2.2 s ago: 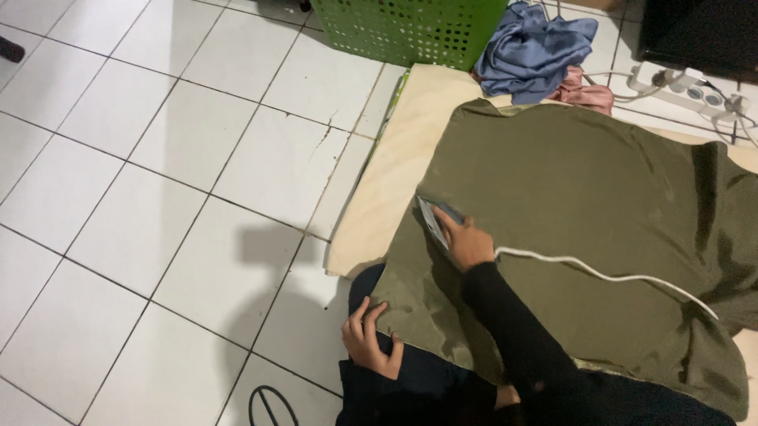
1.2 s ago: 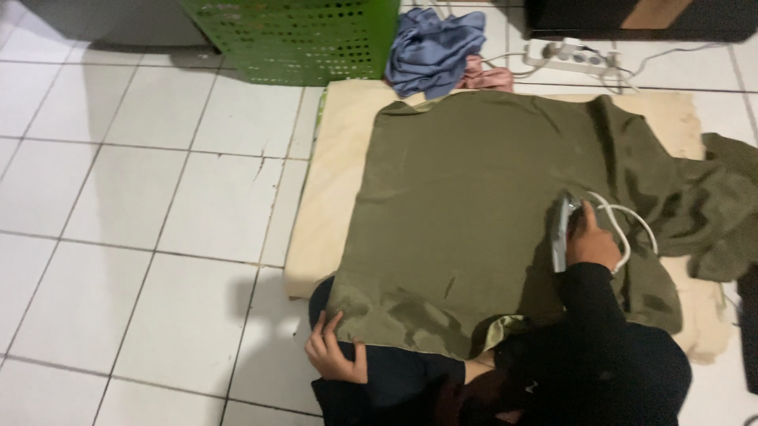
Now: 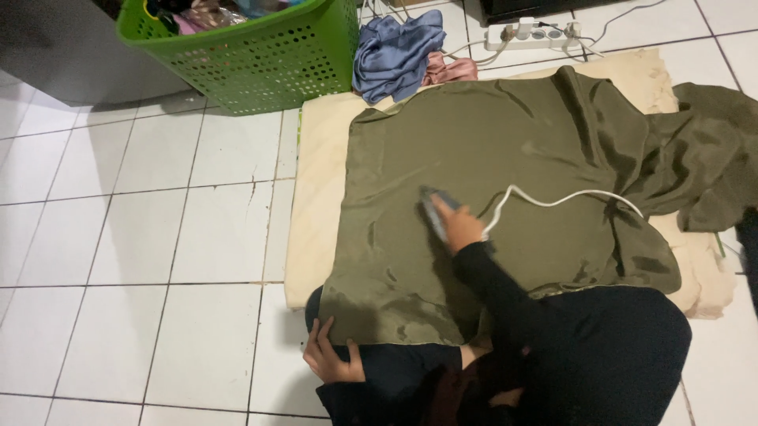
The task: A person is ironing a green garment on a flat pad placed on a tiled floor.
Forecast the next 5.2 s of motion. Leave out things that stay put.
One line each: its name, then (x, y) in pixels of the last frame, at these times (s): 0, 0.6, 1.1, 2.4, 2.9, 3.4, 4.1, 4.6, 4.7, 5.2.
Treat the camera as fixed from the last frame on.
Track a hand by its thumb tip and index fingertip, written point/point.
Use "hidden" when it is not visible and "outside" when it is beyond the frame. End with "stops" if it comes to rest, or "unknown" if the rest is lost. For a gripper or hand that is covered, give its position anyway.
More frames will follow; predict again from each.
gray corded clothes iron: (445, 217) (548, 233) (529, 213) (525, 112) (529, 134) (528, 201) (566, 216) (582, 164) (583, 163) (531, 231)
right hand: (451, 214)/(439, 192) (552, 226)/(556, 203) (532, 207)/(533, 183) (526, 106)/(526, 74) (531, 131)/(530, 104) (537, 197)/(531, 170) (572, 204)/(575, 184) (588, 159)/(589, 132) (590, 156)/(590, 131) (530, 224)/(530, 201)

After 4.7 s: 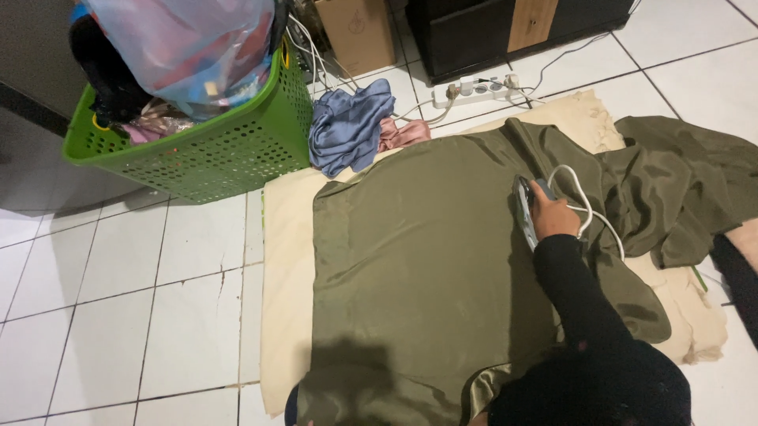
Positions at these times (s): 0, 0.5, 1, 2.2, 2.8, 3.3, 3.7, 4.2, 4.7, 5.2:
gray corded clothes iron: (535, 212) (498, 288) (471, 299) (440, 348) (424, 278) (425, 359) (395, 294) (400, 348) (370, 303) (363, 345)
right hand: (540, 204)/(535, 180) (495, 281)/(491, 257) (469, 294)/(462, 269) (442, 352)/(419, 335) (421, 270)/(413, 245) (413, 364)/(434, 345) (383, 285)/(411, 281) (390, 356)/(402, 329) (359, 292)/(379, 279) (377, 339)/(341, 344)

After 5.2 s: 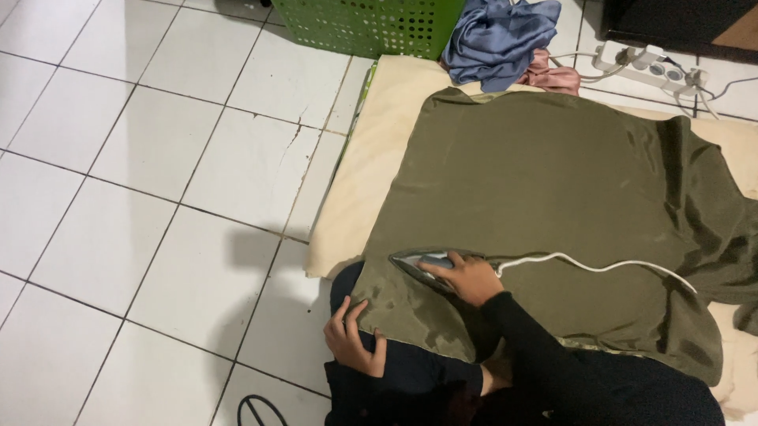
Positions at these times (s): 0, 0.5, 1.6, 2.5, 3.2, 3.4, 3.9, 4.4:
gray corded clothes iron: (438, 269) (437, 212) (573, 281) (526, 252) (587, 287) (536, 279) (556, 256) (686, 301)
right hand: (451, 270)/(420, 258) (434, 200)/(432, 184) (582, 281)/(600, 257) (533, 250)/(536, 223) (596, 283)/(613, 260) (535, 282)/(544, 257) (561, 254)/(566, 231) (700, 293)/(724, 272)

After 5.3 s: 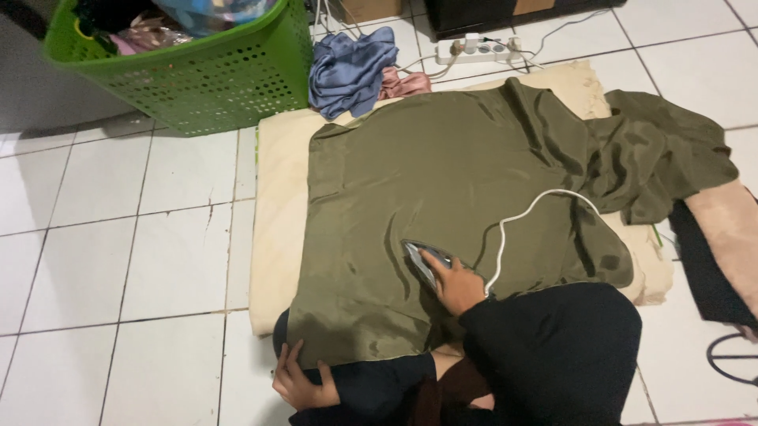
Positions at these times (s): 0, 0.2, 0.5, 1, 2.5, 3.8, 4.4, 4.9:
gray corded clothes iron: (435, 270) (440, 255) (489, 224) (476, 253) (478, 215) (483, 225) (481, 200) (483, 216)
right hand: (437, 273)/(425, 248) (443, 259)/(437, 233) (495, 214)/(499, 194) (479, 253)/(469, 233) (482, 201)/(484, 183) (485, 215)/(489, 193) (484, 190)/(486, 169) (486, 206)/(488, 186)

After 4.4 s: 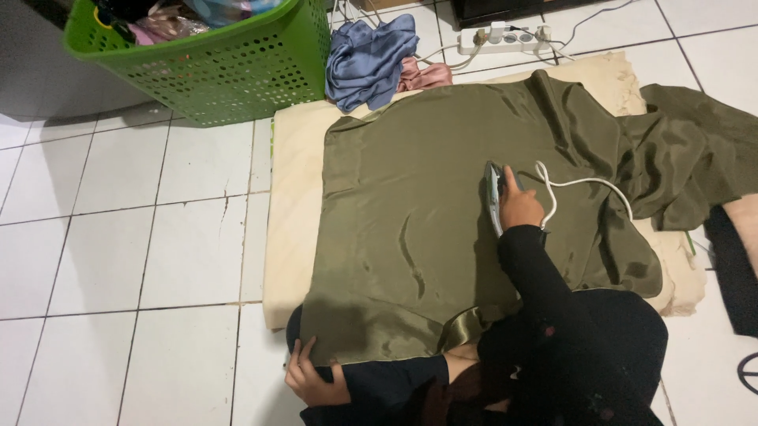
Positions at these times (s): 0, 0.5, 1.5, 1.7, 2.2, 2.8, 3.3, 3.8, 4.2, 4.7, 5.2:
gray corded clothes iron: (503, 199) (505, 216) (503, 224) (504, 211) (504, 199) (504, 246) (507, 218) (513, 190) (512, 235) (528, 207) (527, 186)
right hand: (507, 188)/(511, 166) (509, 205)/(511, 184) (506, 213)/(512, 191) (508, 204)/(513, 180) (508, 187)/(513, 167) (507, 237)/(511, 215) (510, 208)/(515, 186) (518, 178)/(522, 158) (515, 227)/(519, 204) (534, 192)/(540, 172) (534, 173)/(538, 153)

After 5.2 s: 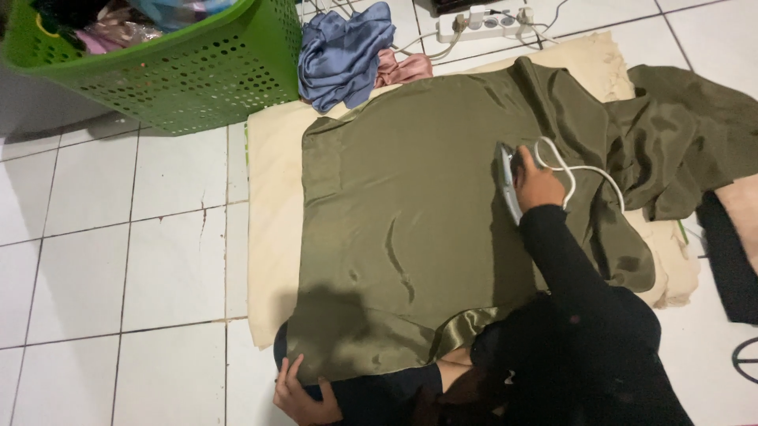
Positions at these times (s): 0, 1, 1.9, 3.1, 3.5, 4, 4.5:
gray corded clothes iron: (515, 182) (499, 198) (415, 248) (387, 248) (422, 227) (506, 208) (549, 202)
right hand: (523, 168)/(526, 147) (503, 188)/(509, 166) (418, 253)/(411, 226) (393, 248)/(372, 223) (428, 219)/(414, 196) (514, 197)/(515, 175) (557, 191)/(565, 167)

